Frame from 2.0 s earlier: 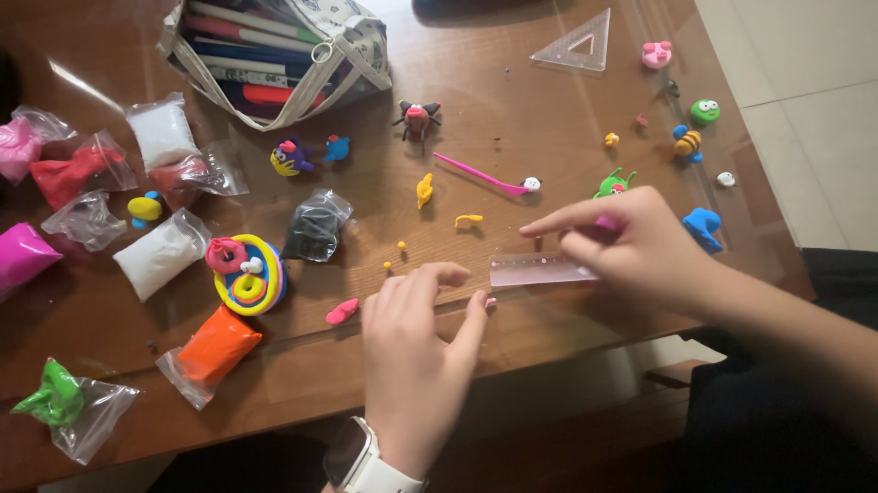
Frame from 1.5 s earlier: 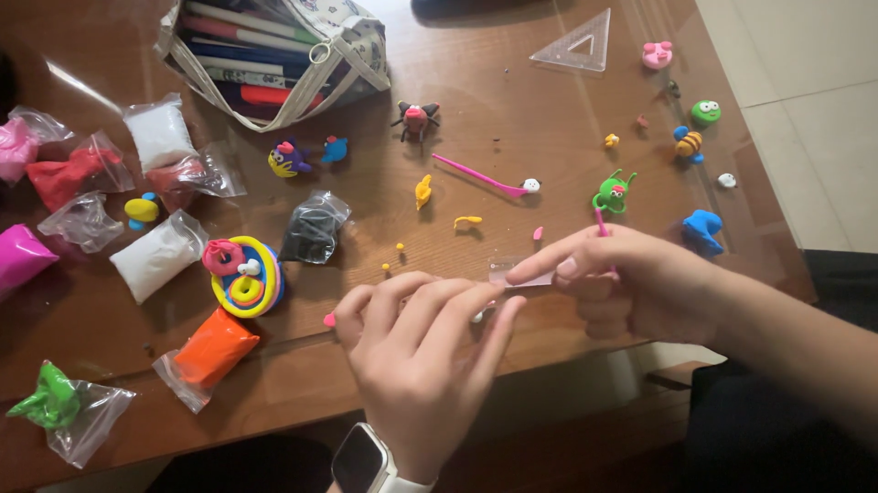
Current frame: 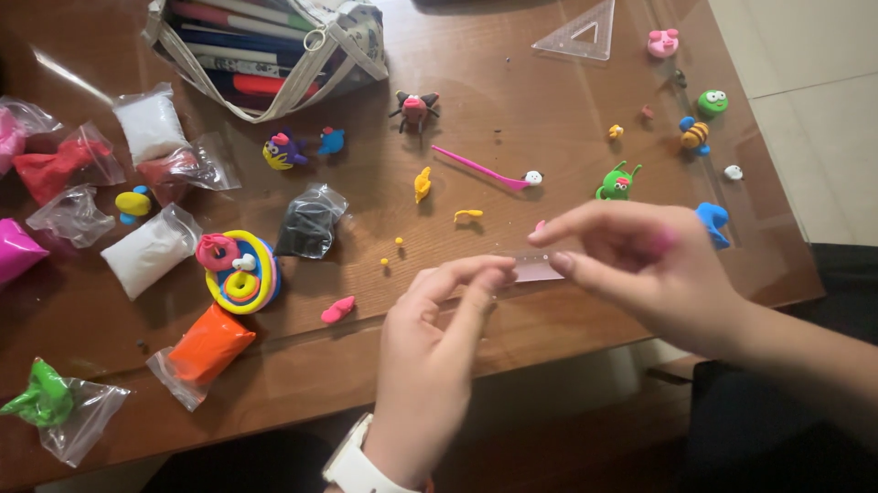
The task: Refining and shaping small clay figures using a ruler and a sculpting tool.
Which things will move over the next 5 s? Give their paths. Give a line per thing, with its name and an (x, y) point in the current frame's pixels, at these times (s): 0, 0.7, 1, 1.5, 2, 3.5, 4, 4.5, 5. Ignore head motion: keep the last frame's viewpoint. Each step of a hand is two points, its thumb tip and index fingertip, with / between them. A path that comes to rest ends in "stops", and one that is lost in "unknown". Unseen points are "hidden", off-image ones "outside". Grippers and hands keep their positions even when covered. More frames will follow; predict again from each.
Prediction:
thin pink sculpting tool with narrow spoon end: (661, 241) (671, 326) (672, 329) (652, 336) (667, 350) (622, 240) (616, 239) (619, 237) (612, 235)
left hand: (495, 277)/(514, 264) (530, 299)/(543, 309) (532, 301)/(545, 314) (536, 301)/(546, 302) (543, 289)/(553, 294) (434, 296)/(427, 300) (401, 297)/(403, 305) (410, 278)/(394, 301) (386, 287)/(391, 314)
right hand: (553, 261)/(537, 245) (551, 289)/(545, 280) (560, 290)/(554, 281) (557, 287)/(557, 278) (563, 286)/(563, 276) (534, 258)/(525, 278) (519, 281)/(528, 290) (524, 281)/(522, 277) (515, 284)/(530, 284)

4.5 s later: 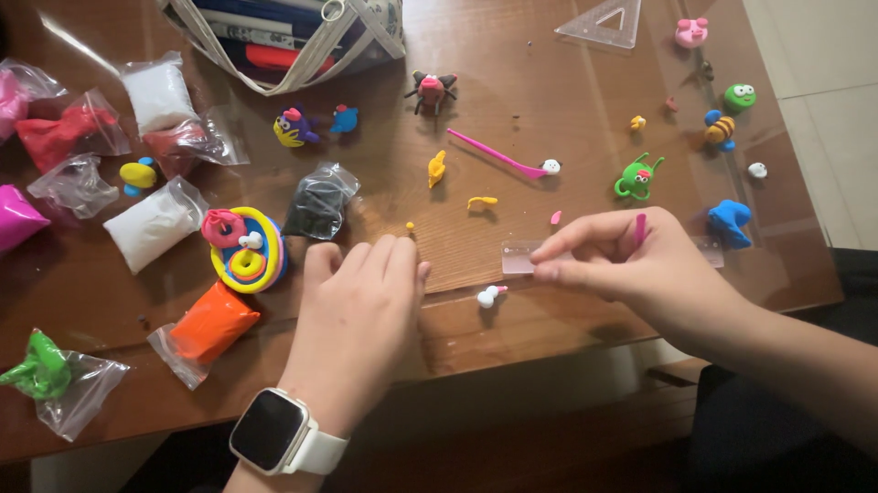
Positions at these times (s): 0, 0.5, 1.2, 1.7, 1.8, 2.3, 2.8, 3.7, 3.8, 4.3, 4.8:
thin pink sculpting tool with narrow spoon end: (641, 230) (636, 227) (636, 228) (651, 237) (670, 239) (732, 289) (721, 346) (712, 236) (722, 231) (719, 239) (709, 236)
left hand: (423, 264)/(406, 286) (399, 272)/(403, 300) (407, 273)/(416, 282) (500, 281)/(525, 271) (524, 297)/(551, 272) (553, 325)/(581, 284) (558, 323)/(591, 275) (566, 332)/(598, 279) (566, 333)/(602, 279) (573, 333)/(612, 290) (574, 333)/(613, 290)
right hand: (540, 272)/(537, 268) (532, 274)/(547, 274) (538, 271)/(533, 267) (540, 287)/(548, 280) (549, 294)/(552, 273) (581, 335)/(576, 266) (572, 305)/(582, 257) (676, 263)/(667, 260) (675, 253)/(671, 254) (670, 264)/(668, 264) (671, 264)/(665, 265)

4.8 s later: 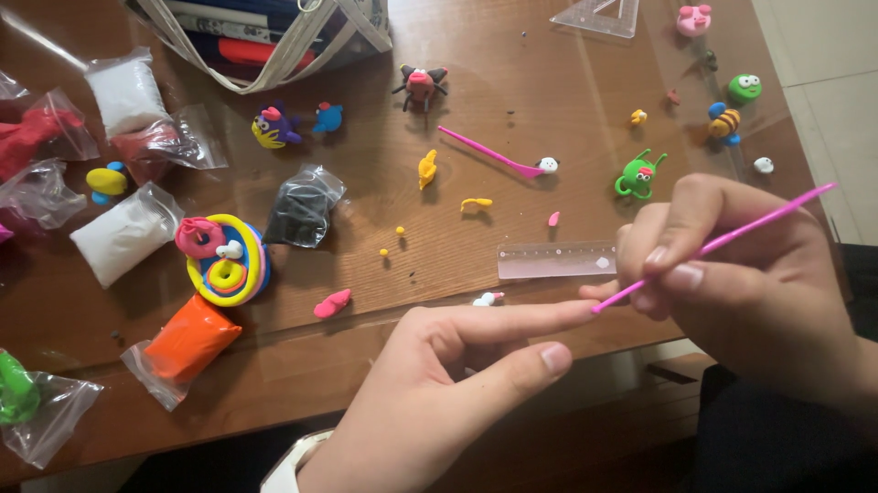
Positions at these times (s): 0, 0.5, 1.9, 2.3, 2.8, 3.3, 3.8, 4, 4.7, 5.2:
white clay snowman with pink hat: (487, 300) (487, 300) (552, 297) (554, 297) (556, 296) (555, 295) (561, 300) (563, 305) (535, 298) hidden
thin pink sculpting tool with narrow spoon end: (713, 246) (668, 248) (711, 358) (710, 353) (707, 356) (711, 336) (681, 276) (685, 272) (736, 269) (689, 255)
left hand: (567, 357)/(610, 306) (501, 336)/(485, 298) (565, 318)/(514, 270) (566, 315)/(514, 270) (566, 313)/(514, 265) (569, 312)/(516, 268) (571, 321)/(520, 267) (580, 328)/(519, 271) (538, 320)/(514, 271) (534, 311)/(513, 282)
right hand: (672, 276)/(666, 277) (632, 277)/(642, 274) (627, 378)/(614, 369) (632, 373)/(615, 364) (630, 369)/(616, 364) (643, 356)/(625, 350) (642, 301)/(638, 300) (651, 295)/(648, 299) (688, 288)/(690, 272) (654, 275)/(656, 269)

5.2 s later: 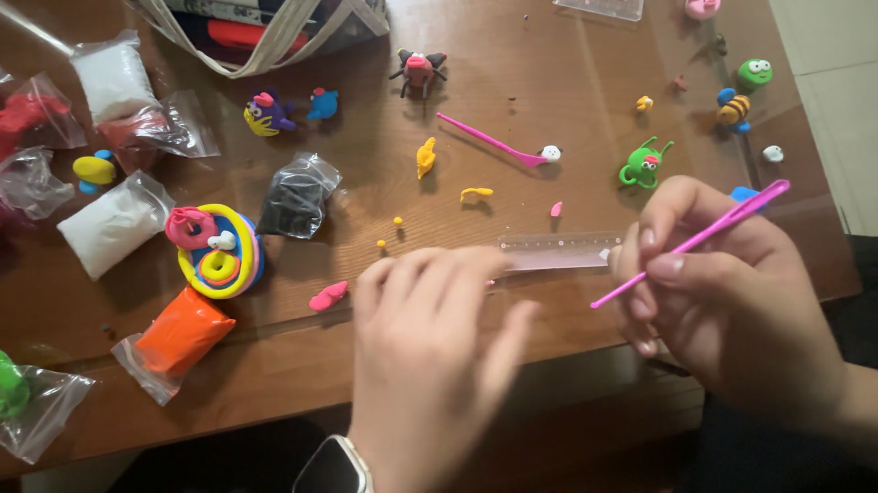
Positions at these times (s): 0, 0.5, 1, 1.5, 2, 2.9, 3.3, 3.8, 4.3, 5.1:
thin pink sculpting tool with narrow spoon end: (690, 244) (673, 246) (674, 241) (670, 242) (627, 272) (654, 254) (740, 244) (753, 235) (580, 215) (567, 253)
left hand: (530, 303)/(508, 273) (567, 308)/(573, 310) (561, 304)/(546, 307) (541, 298)/(548, 292) (570, 324)/(557, 319) (541, 297)/(619, 303) (605, 349)/(638, 308) (593, 344)/(601, 327) (541, 308)/(534, 297) (491, 263)/(504, 251)
right hand: (654, 264)/(656, 259) (636, 266)/(639, 261) (638, 259)/(637, 255) (638, 261)/(636, 253) (629, 273)/(615, 265) (650, 260)/(647, 253) (718, 263)/(699, 260) (743, 235)/(708, 263) (576, 244)/(603, 249) (502, 133)/(512, 155)

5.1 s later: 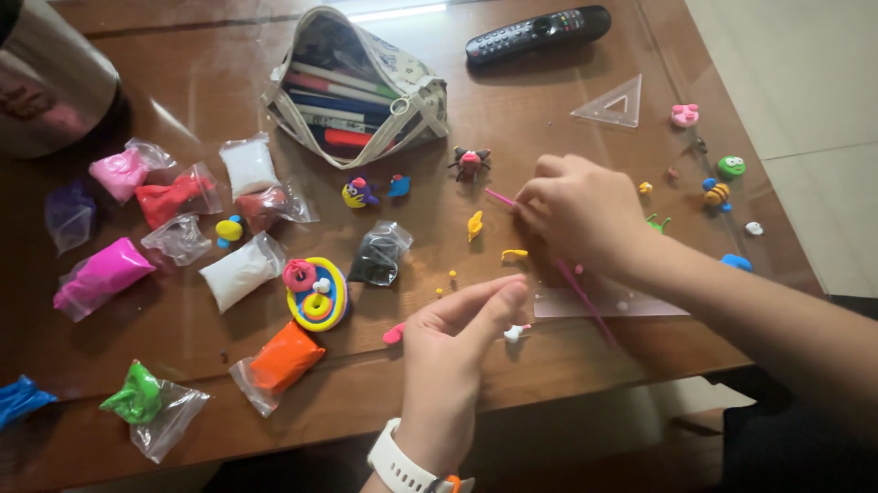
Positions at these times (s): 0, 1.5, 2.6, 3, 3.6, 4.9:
pink sculpting tool with wide flat blade: (510, 204) (639, 233) (619, 240) (614, 243) (625, 245) (623, 238)
left hand: (518, 290)/(527, 284) (555, 307)/(571, 300) (582, 324)/(597, 308) (584, 325)/(597, 307) (578, 321)/(598, 302) (534, 309)/(544, 284)
right hand: (521, 199)/(528, 215) (664, 244)/(658, 247) (667, 283)/(653, 273) (665, 286)/(649, 277) (668, 277)/(654, 272) (648, 258)/(614, 267)

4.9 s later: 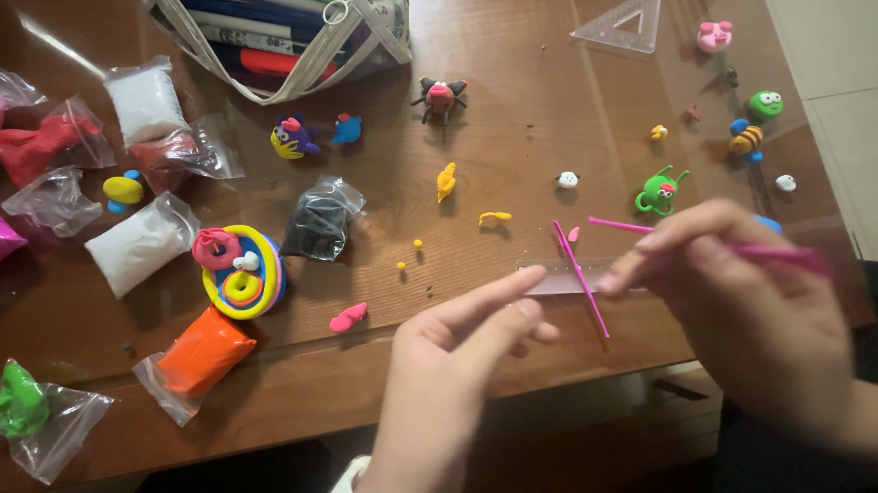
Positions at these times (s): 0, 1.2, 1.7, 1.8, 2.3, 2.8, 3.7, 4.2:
white clay snowman with pink hat: hidden (621, 325) (669, 320) (670, 317) (665, 320) (662, 324) (657, 321) (665, 322)
pink sculpting tool with wide flat blade: (708, 242) (700, 297) (757, 282) (759, 281) (756, 280) (753, 282) (750, 282) (745, 275)
left hand: (533, 309)/(545, 272) (612, 343)/(555, 280) (622, 346)/(628, 299) (636, 347)/(640, 297) (623, 328)/(645, 290) (611, 333)/(645, 290) (593, 349)/(639, 288) (624, 370)/(603, 280)
right hand: (695, 246)/(644, 256) (622, 357)/(679, 316) (658, 364)/(751, 325) (659, 360)/(752, 323) (663, 355)/(751, 324) (653, 356)/(748, 325) (661, 347)/(744, 325) (657, 360)/(740, 320)

